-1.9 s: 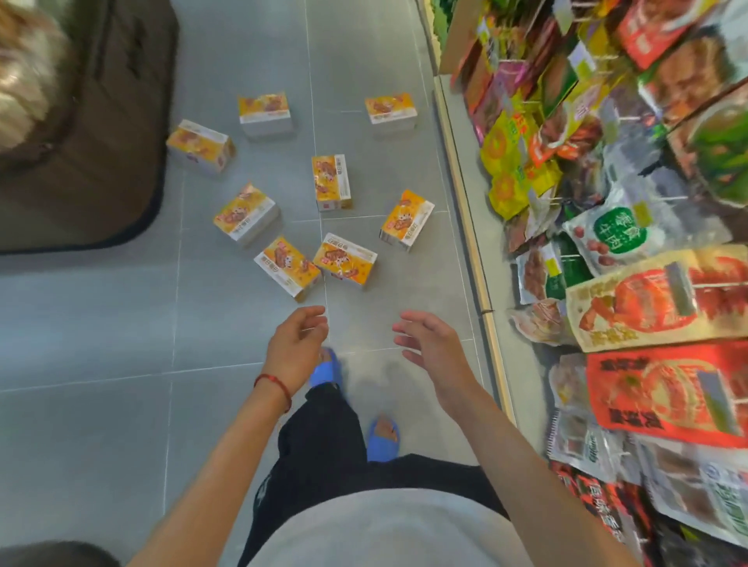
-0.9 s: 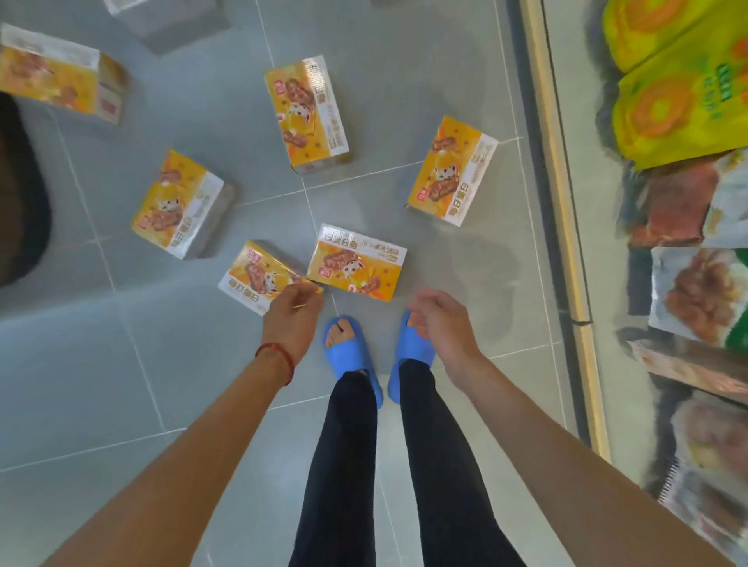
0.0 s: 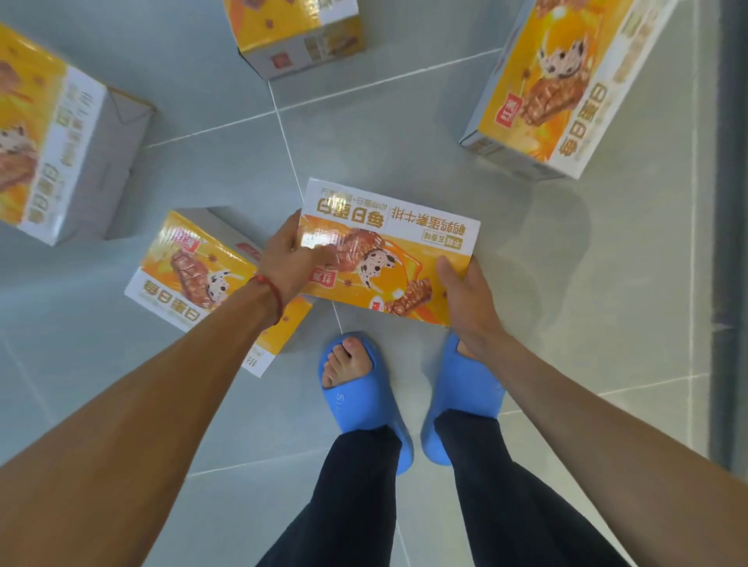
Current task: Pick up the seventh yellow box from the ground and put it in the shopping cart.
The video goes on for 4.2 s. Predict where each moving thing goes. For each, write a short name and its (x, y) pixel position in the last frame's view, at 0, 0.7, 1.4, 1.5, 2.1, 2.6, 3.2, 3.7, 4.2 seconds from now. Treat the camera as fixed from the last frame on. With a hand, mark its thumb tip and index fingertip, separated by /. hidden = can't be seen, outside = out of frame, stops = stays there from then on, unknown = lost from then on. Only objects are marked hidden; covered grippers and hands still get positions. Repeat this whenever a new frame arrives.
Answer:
yellow and white snack box: (386, 254) outside hidden hidden hidden hidden hidden outside outside
left hand: (332, 254)/(329, 221) outside/(11, 505) unknown

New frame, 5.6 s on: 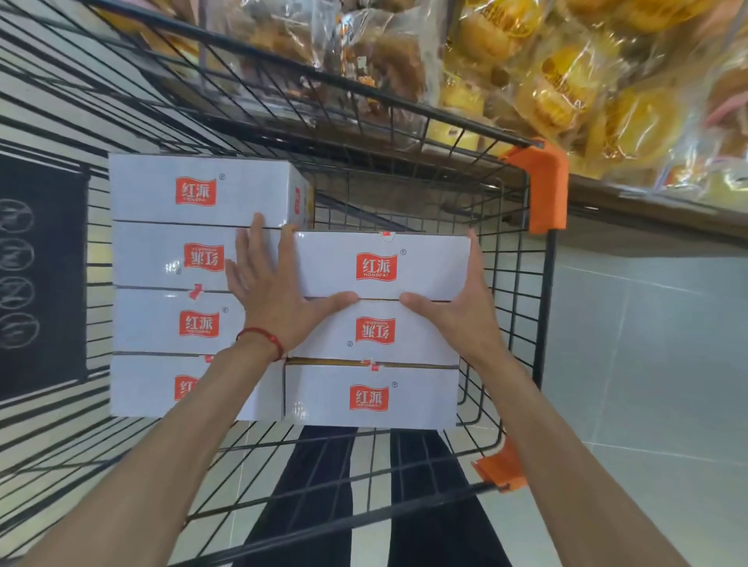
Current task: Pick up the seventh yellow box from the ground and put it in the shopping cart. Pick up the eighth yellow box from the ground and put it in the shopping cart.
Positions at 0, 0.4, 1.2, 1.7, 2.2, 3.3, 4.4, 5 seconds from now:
left hand: (358, 290)/(292, 221) (351, 287)/(293, 221) outside outside outside outside outside outside
right hand: (400, 296)/(469, 230) (407, 296)/(450, 254) outside outside outside outside outside outside

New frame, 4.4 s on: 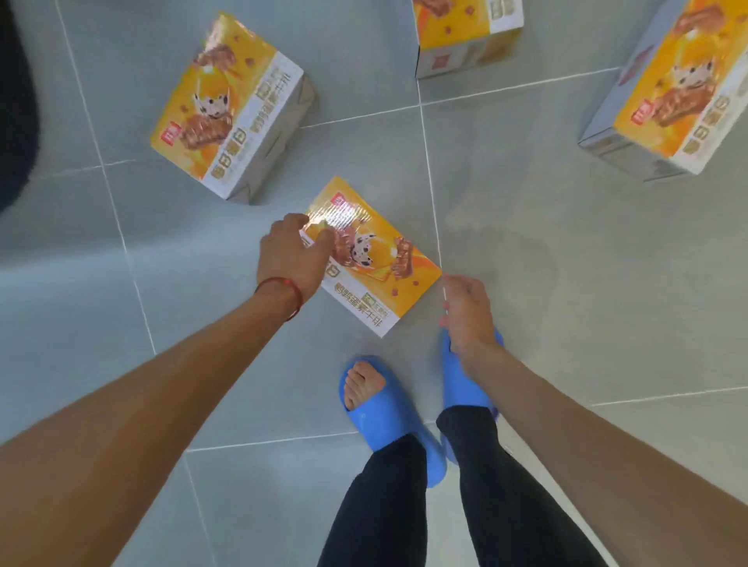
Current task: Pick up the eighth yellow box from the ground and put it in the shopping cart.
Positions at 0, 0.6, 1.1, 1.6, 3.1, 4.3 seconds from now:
yellow and white snack box: (366, 256) (373, 275) (396, 326) (361, 530) hidden hidden
left hand: (334, 227)/(311, 224) (338, 197)/(327, 206) (269, 326)/(266, 286) unknown
right hand: (443, 272)/(442, 283) (428, 252)/(423, 261) (454, 290)/(485, 241) unknown

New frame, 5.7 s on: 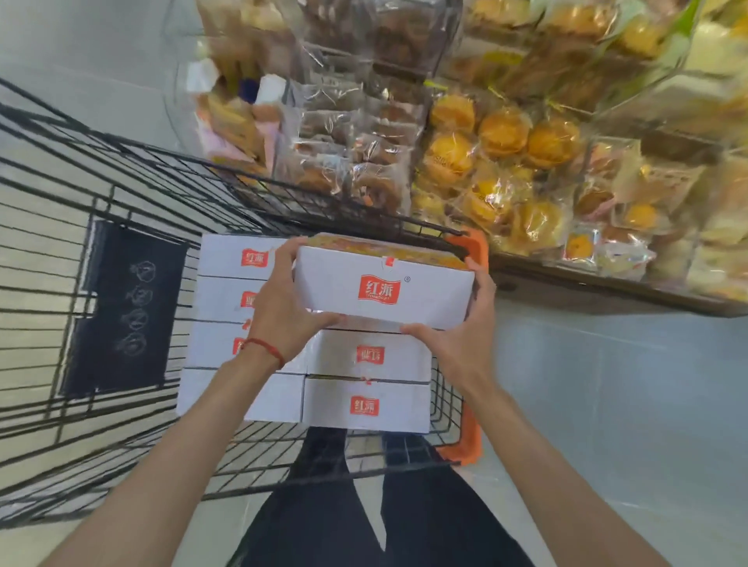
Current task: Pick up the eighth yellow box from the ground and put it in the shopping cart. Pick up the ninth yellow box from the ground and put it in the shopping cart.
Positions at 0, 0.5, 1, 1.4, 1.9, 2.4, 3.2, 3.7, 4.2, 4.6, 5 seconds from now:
yellow and white snack box: (385, 284) (361, 262) (361, 249) (365, 252) (369, 253) (377, 257) (551, 503) hidden hidden hidden hidden
left hand: (350, 315)/(311, 245) (344, 303)/(304, 246) (342, 284)/(311, 228) (348, 283)/(319, 237) (341, 272)/(321, 241) (345, 274)/(326, 242) outside outside outside outside outside
right hand: (396, 324)/(465, 260) (377, 310)/(435, 258) (380, 284)/(432, 230) (385, 286)/(428, 241) (405, 262)/(434, 247) (415, 266)/(434, 251) outside outside outside outside outside

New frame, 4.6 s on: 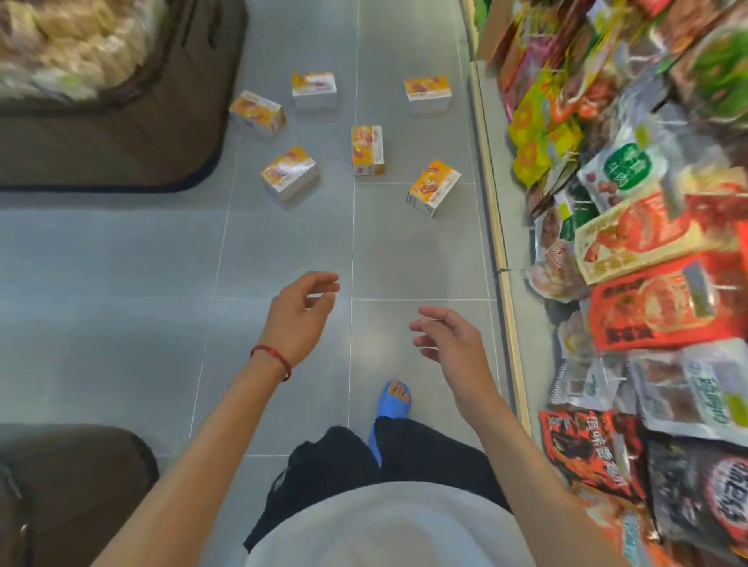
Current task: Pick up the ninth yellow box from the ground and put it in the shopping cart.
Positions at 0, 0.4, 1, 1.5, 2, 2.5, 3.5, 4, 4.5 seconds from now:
yellow and white snack box: (434, 187) (434, 187) (434, 187) (434, 187) (434, 187) (434, 186) (411, 113) (388, 82) (354, 163)
left hand: (329, 296)/(337, 280) (391, 155)/(397, 144) (435, 71)/(440, 69) (428, 128)/(429, 126) (411, 172)/(413, 173) (412, 193)/(413, 193) (382, 105)/(375, 114) (365, 85)/(349, 93) (352, 191)/(328, 210)
right hand: (426, 324)/(418, 312) (464, 171)/(458, 165) (488, 83)/(484, 81) (471, 121)/(468, 120) (456, 158)/(455, 160) (438, 156)/(439, 173) (430, 90)/(427, 94) (400, 53)/(395, 61) (345, 129)/(332, 128)

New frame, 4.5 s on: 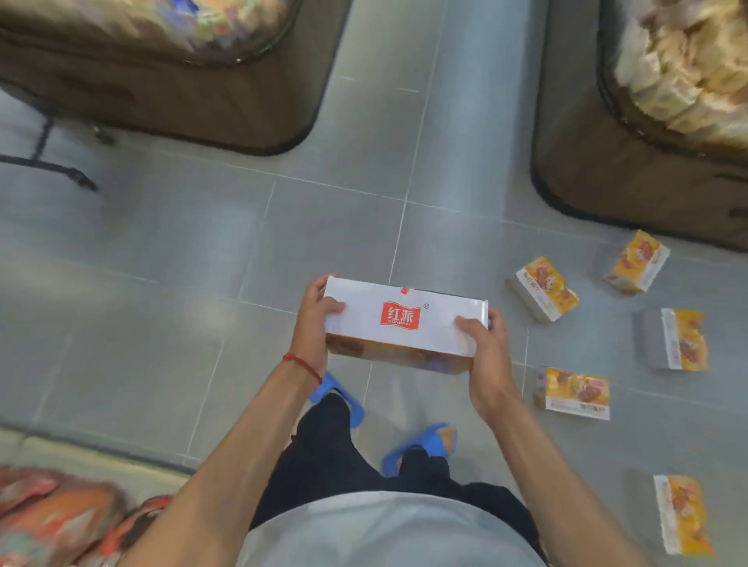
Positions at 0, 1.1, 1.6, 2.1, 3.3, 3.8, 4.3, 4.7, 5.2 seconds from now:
yellow and white snack box: (404, 324) outside outside outside outside outside outside outside hidden
left hand: (344, 308)/(341, 281) outside outside outside outside outside outside outside outside
right hand: (456, 322)/(469, 307) outside outside outside outside outside outside outside outside

